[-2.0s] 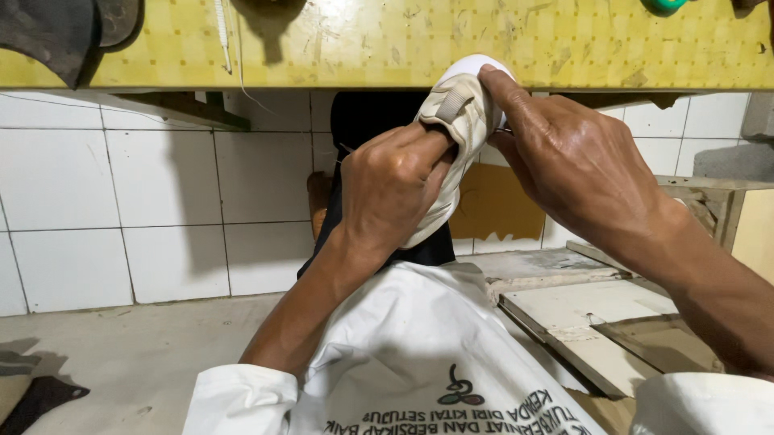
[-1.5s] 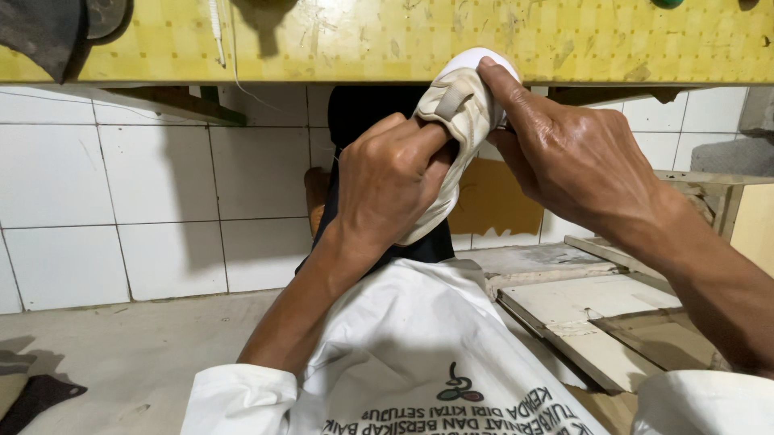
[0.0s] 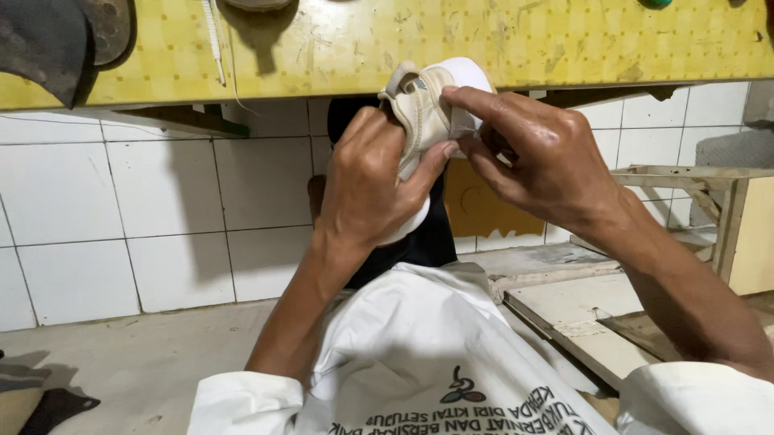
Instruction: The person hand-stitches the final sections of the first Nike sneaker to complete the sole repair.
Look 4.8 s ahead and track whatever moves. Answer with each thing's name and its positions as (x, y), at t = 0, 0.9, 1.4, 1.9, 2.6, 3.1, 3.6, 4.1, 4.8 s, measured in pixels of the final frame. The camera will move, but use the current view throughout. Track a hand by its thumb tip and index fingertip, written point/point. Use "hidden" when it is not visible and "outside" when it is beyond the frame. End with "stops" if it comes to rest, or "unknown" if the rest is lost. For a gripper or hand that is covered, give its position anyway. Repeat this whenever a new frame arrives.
cream Nike sneaker with white sole: (423, 135) (432, 123) (447, 125) (444, 126) (435, 138) (428, 147) (446, 151) (432, 160) (419, 146)
dark-handled stitching awl: (498, 150) (542, 138) (567, 187) (516, 167) (576, 172) (583, 234) (526, 166) (576, 164) (513, 87)
white stitching thread: hidden (473, 125) (491, 133) (472, 138) (497, 137) (499, 155) (477, 127) (488, 139) (458, 96)
left hand: (449, 144)/(420, 133) (438, 118)/(418, 127) (449, 121)/(433, 126) (448, 122)/(434, 120) (443, 116)/(409, 155) (428, 105)/(403, 147) (451, 110)/(420, 151) (441, 116)/(410, 159) (411, 124)/(387, 145)
right hand: (467, 137)/(450, 93) (500, 134)/(510, 109) (517, 175)/(542, 167) (468, 169)/(482, 155) (535, 163)/(554, 156) (591, 216)/(600, 222) (507, 153)/(500, 141) (519, 150)/(524, 143) (465, 71)/(486, 74)

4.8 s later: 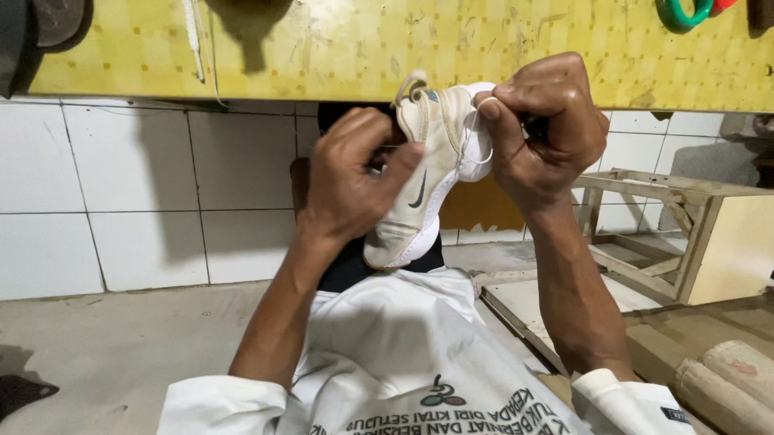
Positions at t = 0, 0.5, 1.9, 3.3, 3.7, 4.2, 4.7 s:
cream Nike sneaker with white sole: (426, 175) (419, 173) (441, 185) (425, 182) (428, 201) (447, 201) (462, 197)
dark-handled stitching awl: (536, 126) (539, 133) (551, 135) (538, 139) (545, 133) (601, 179) (581, 232)
white stitching thread: (479, 135) (477, 128) (497, 140) (483, 132) (496, 139) (531, 161) (508, 172)
left hand: (420, 151)/(389, 166) (375, 126)/(369, 130) (474, 179)/(474, 145) (389, 143)/(405, 139) (297, 153)/(256, 128) (475, 179)/(469, 143) (483, 178)/(469, 159)
right hand: (486, 103)/(507, 105) (489, 105)/(511, 111) (518, 105)/(527, 107) (496, 108)/(520, 115) (509, 110)/(523, 112) (558, 148)/(568, 145) (577, 214)/(576, 167)

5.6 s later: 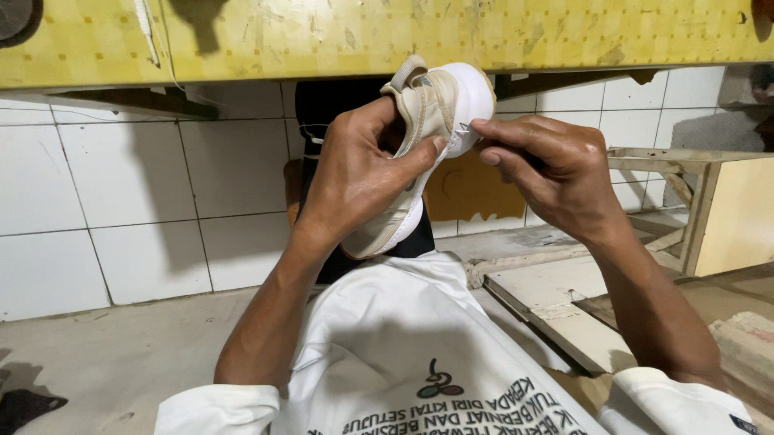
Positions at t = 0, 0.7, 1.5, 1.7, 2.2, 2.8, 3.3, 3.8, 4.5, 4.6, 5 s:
cream Nike sneaker with white sole: (417, 163) (419, 163) (424, 152) (425, 148) (382, 150) (397, 174) (401, 171) (401, 166) (415, 164) stops
dark-handled stitching awl: (526, 158) (531, 158) (518, 158) (503, 156) hidden hidden (473, 136) (474, 138) (492, 137) (490, 137) (488, 131)
white stitching thread: (461, 130) (461, 130) (461, 130) (444, 131) (403, 134) (354, 137) (347, 148) hidden hidden hidden hidden
left hand: (441, 140)/(438, 106) (442, 142)/(439, 116) (447, 161)/(430, 152) (447, 163)/(413, 165) (390, 160)/(362, 135) (305, 128)/(312, 136) (298, 157)/(300, 165) (384, 140)/(385, 132) (399, 142)/(404, 156) (399, 141)/(402, 158) (384, 144)/(397, 153)
right hand: (483, 155)/(477, 128) (487, 153)/(477, 125) (496, 142)/(495, 138) (483, 138)/(484, 138) (448, 133)/(458, 132) (453, 122)/(463, 127) (462, 124)/(474, 129) (464, 125)/(473, 128) (477, 127)/(478, 125) (476, 126)/(478, 124) (472, 126)/(471, 123)

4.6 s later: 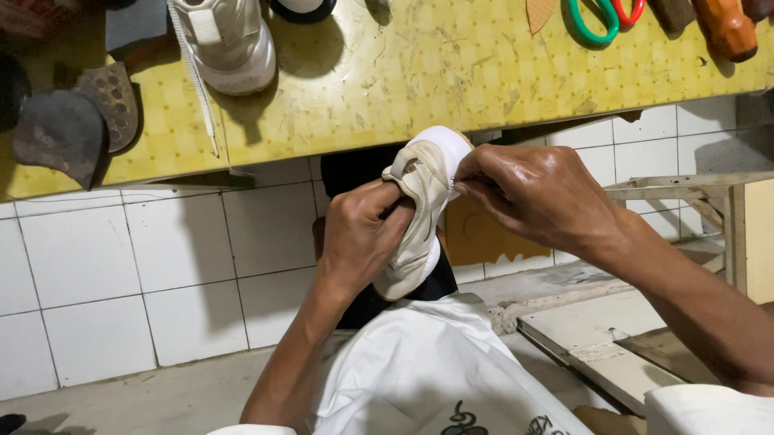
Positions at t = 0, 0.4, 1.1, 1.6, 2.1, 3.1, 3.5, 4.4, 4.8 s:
cream Nike sneaker with white sole: (420, 214) (417, 214) (427, 208) (418, 210) (418, 213) (413, 196) (417, 198) (423, 196) (396, 199)
dark-handled stitching awl: (481, 186) (479, 181) (471, 184) (495, 178) (491, 183) (525, 183) (554, 210) (518, 182) (523, 219)
white stitching thread: hidden hidden hidden hidden (389, 208) (466, 169) (467, 177) (473, 179) (470, 206)
left hand: (406, 196)/(411, 209) (394, 199)/(406, 205) (407, 207)/(401, 214) (393, 204)/(388, 217) (344, 209)/(348, 228) (444, 193)/(387, 213) (453, 197)/(394, 219) (457, 200)/(409, 214) (448, 222)/(422, 244)
right hand: (469, 178)/(469, 177) (466, 178)/(463, 176) (462, 185)/(444, 135) (450, 193)/(455, 134) (458, 195)/(457, 133) (486, 186)/(485, 144) (529, 209)/(534, 193) (482, 186)/(477, 175) (492, 206)/(505, 218)

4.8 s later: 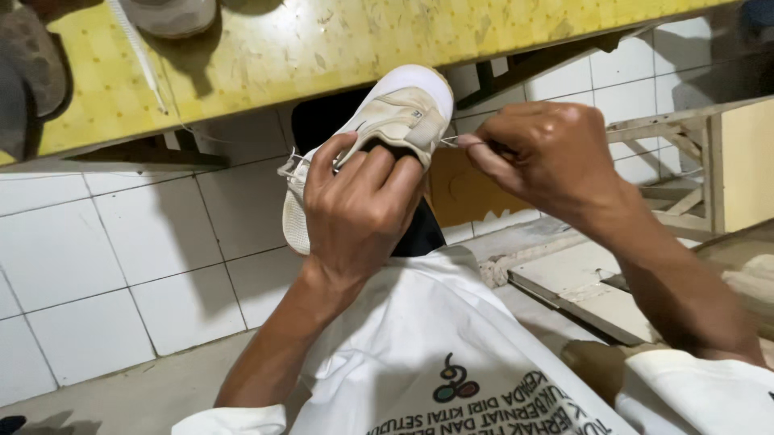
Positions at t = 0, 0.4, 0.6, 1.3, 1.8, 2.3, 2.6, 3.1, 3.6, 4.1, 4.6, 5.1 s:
cream Nike sneaker with white sole: (369, 139) (348, 152) (376, 138) (399, 151) (397, 147) (397, 150) (390, 157) (396, 156) (390, 151) (381, 145) (382, 137) (371, 139)
dark-handled stitching awl: (505, 151) (461, 162) (459, 158) (484, 154) (460, 156) (489, 157) (563, 145) (498, 194) (481, 171) (455, 64) (461, 68) (454, 73)
white stitching thread: (449, 141) (417, 155) (420, 138) (430, 126) (421, 128) (435, 124) (488, 123) (431, 147) (436, 127) (410, 98) (419, 91) (409, 93)
left hand: (426, 159)/(401, 185) (404, 164)/(389, 193) (409, 156)/(393, 173) (401, 126)/(382, 140) (402, 124)/(381, 139) (399, 127)/(379, 143) (390, 130)/(377, 134) (397, 127)/(376, 145) (397, 117)/(372, 138) (392, 117)/(363, 136) (324, 137)/(315, 150) (331, 106)/(327, 115)
right hand: (472, 140)/(487, 152) (422, 163)/(422, 145) (421, 148)/(422, 136) (458, 149)/(462, 127) (435, 150)/(435, 134) (467, 150)/(473, 141) (581, 123)/(583, 123) (502, 174)/(503, 171) (469, 134)/(450, 142) (407, 56)/(415, 55) (420, 59)/(431, 60) (414, 67)/(430, 66)

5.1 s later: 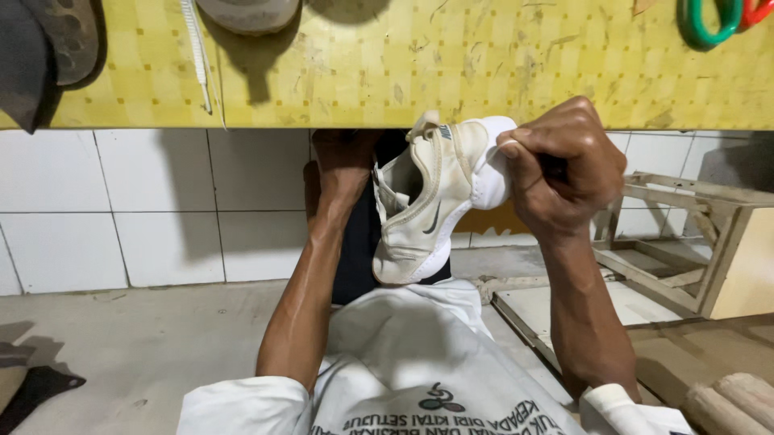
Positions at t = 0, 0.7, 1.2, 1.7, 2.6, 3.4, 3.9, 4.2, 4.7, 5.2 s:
cream Nike sneaker with white sole: (433, 203) (449, 223) (421, 209) (425, 199) (424, 196) (436, 197) (435, 193) (434, 187) (445, 186) (467, 180)
dark-handled stitching awl: (551, 167) (560, 163) (548, 199) (557, 241) (521, 228) (534, 225) (512, 211) (515, 212) (502, 208) (571, 194)
white stitching thread: (486, 158) (509, 156) (495, 180) (475, 198) (475, 198) (475, 198) (475, 198) (475, 198) hidden hidden
left hand: (387, 123)/(379, 130) (434, 210)/(422, 196) (441, 222)/(425, 206) (439, 204)/(415, 210) (437, 206)/(428, 199) (448, 216)/(428, 219) (454, 220)/(448, 204) (458, 218)/(452, 206) (458, 216)/(429, 230) (482, 211)/(458, 206)
right hand: (509, 145)/(525, 146) (525, 138)/(536, 136) (508, 174)/(518, 171) (524, 237)/(526, 189) (481, 213)/(473, 193) (495, 219)/(493, 200) (492, 206)/(498, 204) (495, 208)/(496, 201) (496, 201)/(495, 197) (522, 196)/(545, 187)

